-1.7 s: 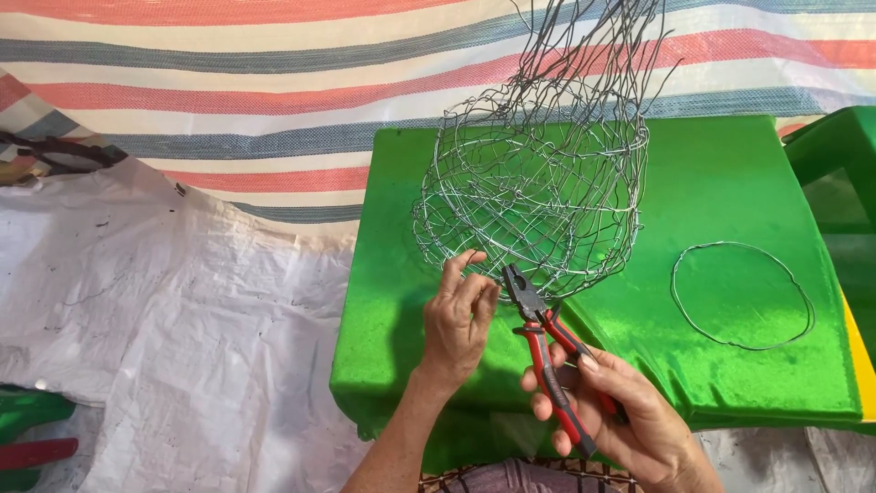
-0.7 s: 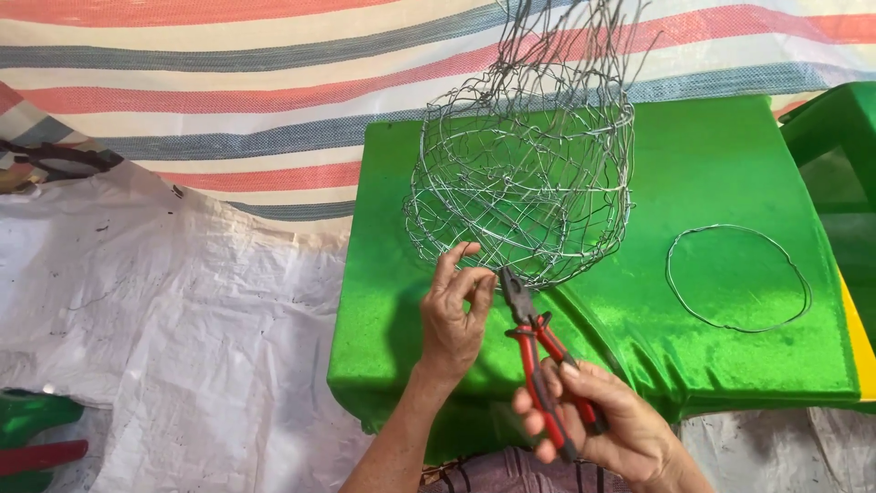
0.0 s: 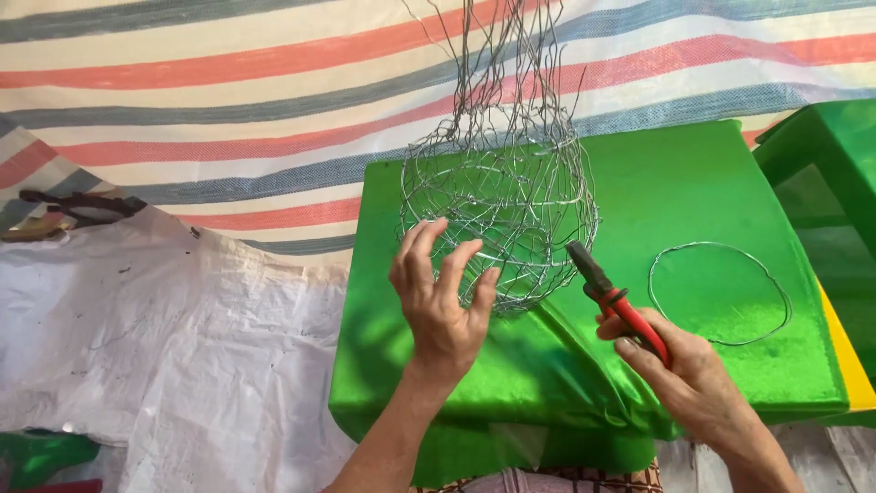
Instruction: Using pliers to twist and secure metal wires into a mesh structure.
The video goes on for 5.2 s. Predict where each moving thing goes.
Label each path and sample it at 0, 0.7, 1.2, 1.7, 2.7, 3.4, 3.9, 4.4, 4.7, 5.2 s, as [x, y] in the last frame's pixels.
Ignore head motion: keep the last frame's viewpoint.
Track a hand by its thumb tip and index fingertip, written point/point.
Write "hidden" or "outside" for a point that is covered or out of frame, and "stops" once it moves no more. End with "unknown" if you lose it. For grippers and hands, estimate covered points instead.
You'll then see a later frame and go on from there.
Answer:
wire mesh basket: [501, 199] [504, 195] [501, 194] [499, 191] stops
red and black pliers: [613, 301] [599, 269] [600, 259] [588, 256] [584, 259] [588, 267] [595, 266] [584, 273] [571, 283] [558, 304]
left hand: [492, 267]/[477, 244] [515, 250]/[515, 253] [538, 259]/[522, 252] [530, 253]/[520, 242] [524, 252]/[518, 245] [521, 260]/[513, 241] [469, 238]/[454, 213] [495, 223]/[473, 218] [487, 224]/[484, 228] [484, 235]/[484, 243]
right hand: [622, 346]/[599, 332] [613, 304]/[619, 284] [611, 284]/[622, 269] [602, 285]/[613, 270] [596, 289]/[610, 275] [604, 304]/[602, 277] [607, 305]/[604, 279] [601, 300]/[577, 295] [592, 307]/[578, 323] [586, 323]/[570, 348]

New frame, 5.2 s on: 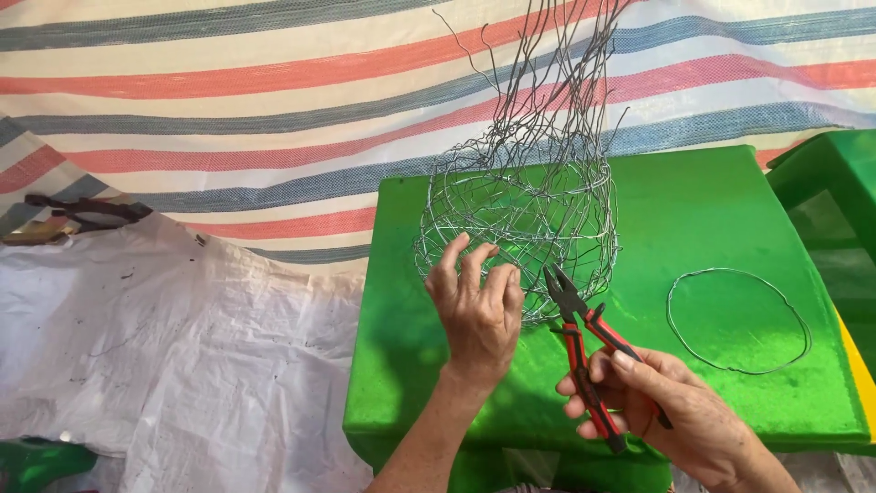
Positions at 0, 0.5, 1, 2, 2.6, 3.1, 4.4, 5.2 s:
red and black pliers: [584, 336] [564, 336] [556, 332] [611, 318] [580, 323] [578, 315] [606, 279] [585, 280]
left hand: [511, 265]/[510, 272] [512, 268]/[508, 273] [511, 266]/[506, 275] [506, 255]/[500, 244] [511, 272]/[497, 255] [508, 272]/[490, 261] [527, 301]/[530, 274] [510, 288]/[509, 276]
right hand: [614, 357]/[596, 381] [596, 354]/[567, 377] [594, 353]/[551, 358] [620, 361]/[600, 337] [618, 345]/[590, 354] [619, 334]/[569, 316] [627, 314]/[628, 302] [605, 302]/[597, 286]

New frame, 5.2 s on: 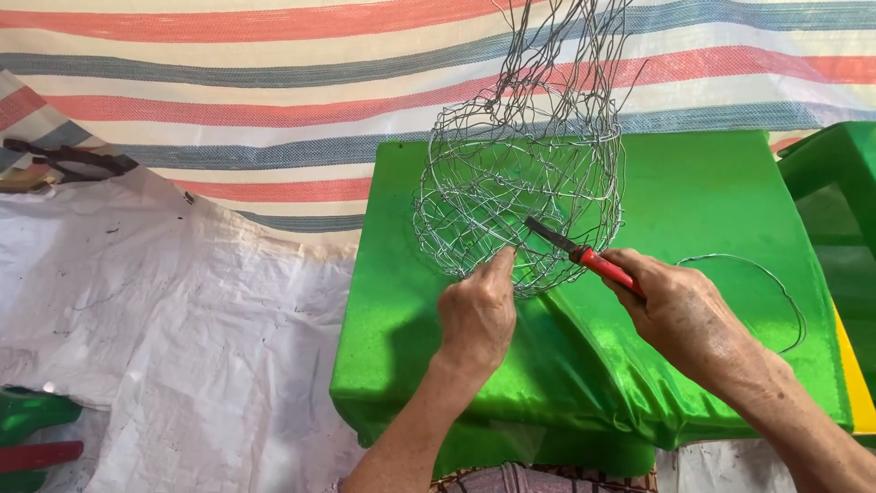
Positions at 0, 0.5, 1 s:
red and black pliers: [586, 256] [601, 290] [601, 357]
left hand: [508, 260]/[507, 248] [494, 253]/[492, 237] [482, 290]/[484, 288]
right hand: [605, 280]/[597, 263] [617, 324]/[597, 315] [602, 392]/[592, 370]

